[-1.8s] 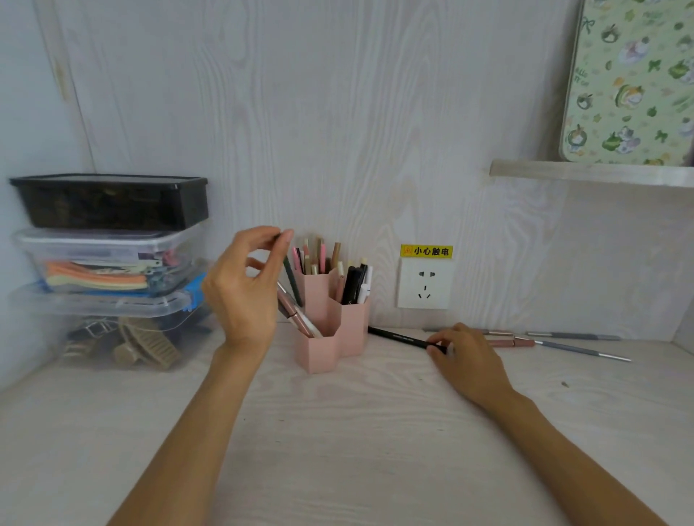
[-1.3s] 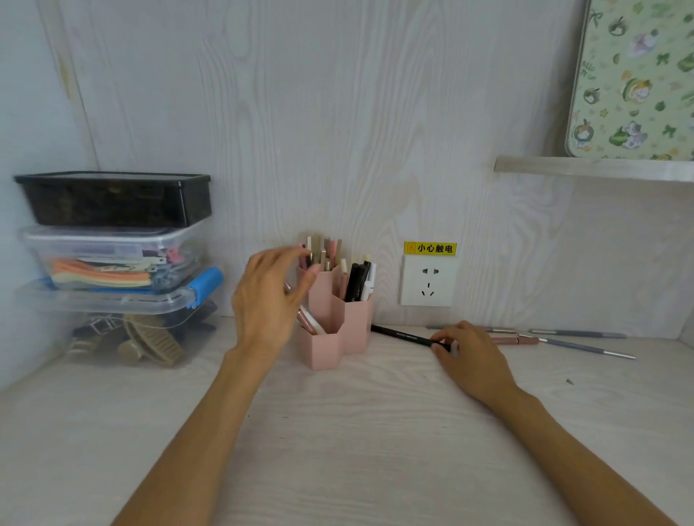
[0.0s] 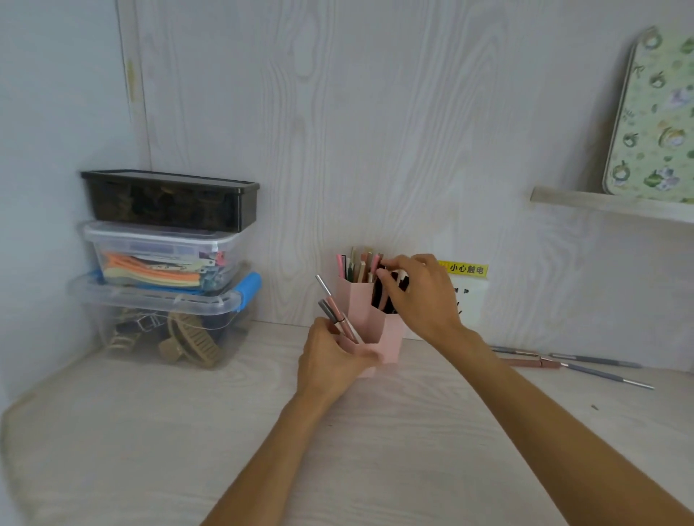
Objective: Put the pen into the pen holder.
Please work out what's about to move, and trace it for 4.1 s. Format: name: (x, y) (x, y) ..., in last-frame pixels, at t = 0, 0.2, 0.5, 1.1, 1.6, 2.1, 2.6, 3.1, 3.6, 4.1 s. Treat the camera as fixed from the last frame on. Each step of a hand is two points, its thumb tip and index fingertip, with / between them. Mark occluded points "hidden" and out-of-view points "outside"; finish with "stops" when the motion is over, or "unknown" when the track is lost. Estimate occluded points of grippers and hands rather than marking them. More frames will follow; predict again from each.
rose-gold pen: (526, 363) (526, 363) (526, 363) (519, 364) (445, 377) (441, 376) (440, 375) (439, 372) (413, 302) (352, 321)
gray silver-tipped pen: (504, 350) (504, 350) (504, 350) (504, 353) (436, 362) (333, 247) hidden hidden hidden hidden
left hand: (384, 351)/(347, 331) (379, 322)/(320, 294) (414, 327)/(416, 315) (469, 349)/(472, 336) (418, 352)/(421, 349) (316, 240)/(319, 232) (363, 258)/(357, 249) (344, 319)/(309, 300) (367, 338)/(353, 346) (367, 339)/(347, 343)
right hand: (383, 269)/(385, 268) (407, 267)/(393, 265) (528, 361)/(526, 336) (527, 368)/(514, 357) (451, 373)/(439, 366) (450, 375)/(442, 368) (449, 373)/(441, 366) (459, 375)/(460, 372) (419, 295)/(427, 273) (380, 318)/(360, 311)

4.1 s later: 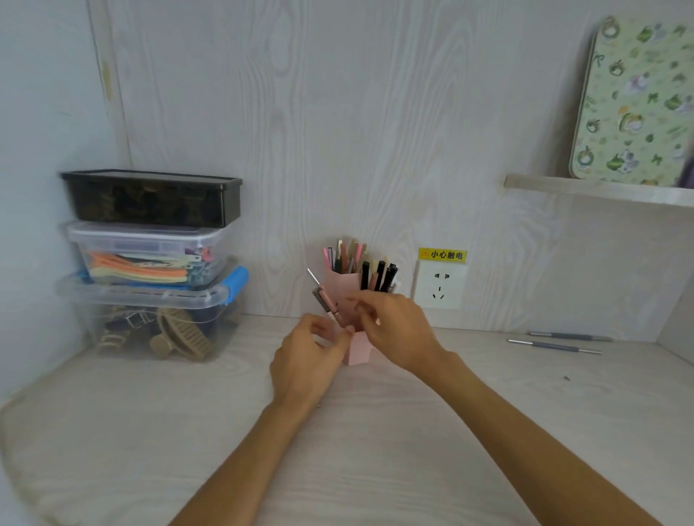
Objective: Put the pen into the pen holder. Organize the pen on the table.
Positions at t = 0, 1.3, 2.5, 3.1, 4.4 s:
gray silver-tipped pen: (554, 346) (554, 346) (449, 369) (420, 394) (390, 365)
gray silver-tipped pen: (569, 336) (569, 336) (543, 349) (500, 367) hidden
left hand: (352, 325)/(334, 330) (497, 346)/(492, 333) (399, 360)/(403, 356) (364, 385)/(370, 379) (334, 360)/(341, 358)
right hand: (363, 304)/(345, 299) (522, 351)/(511, 333) (489, 352)/(471, 347) (504, 351)/(488, 354) (416, 312)/(421, 290)

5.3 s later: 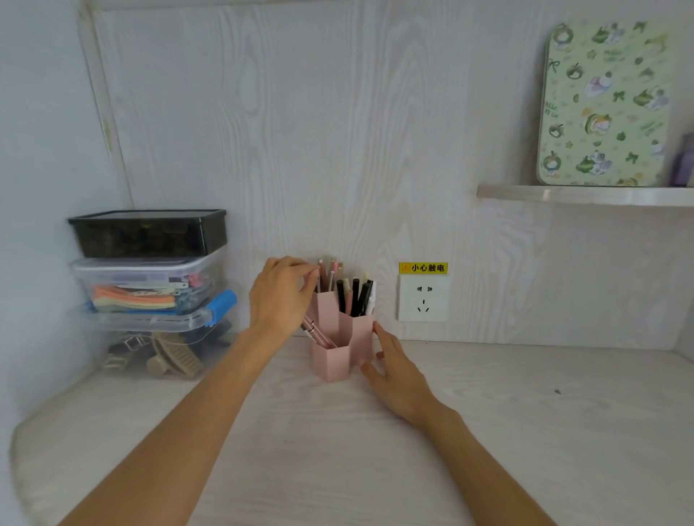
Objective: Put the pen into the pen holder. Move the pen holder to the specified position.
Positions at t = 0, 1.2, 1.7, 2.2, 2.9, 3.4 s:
pink pen holder: (339, 336) (407, 352) (658, 334) (679, 359) (690, 347) outside
left hand: (314, 270)/(315, 267) (409, 377)/(387, 347) (633, 352)/(625, 316) (656, 377)/(638, 341) (673, 347)/(646, 342) (671, 354)/(617, 330)
right hand: (360, 359)/(373, 316) (422, 357)/(441, 333) (672, 340)/outside outside outside outside

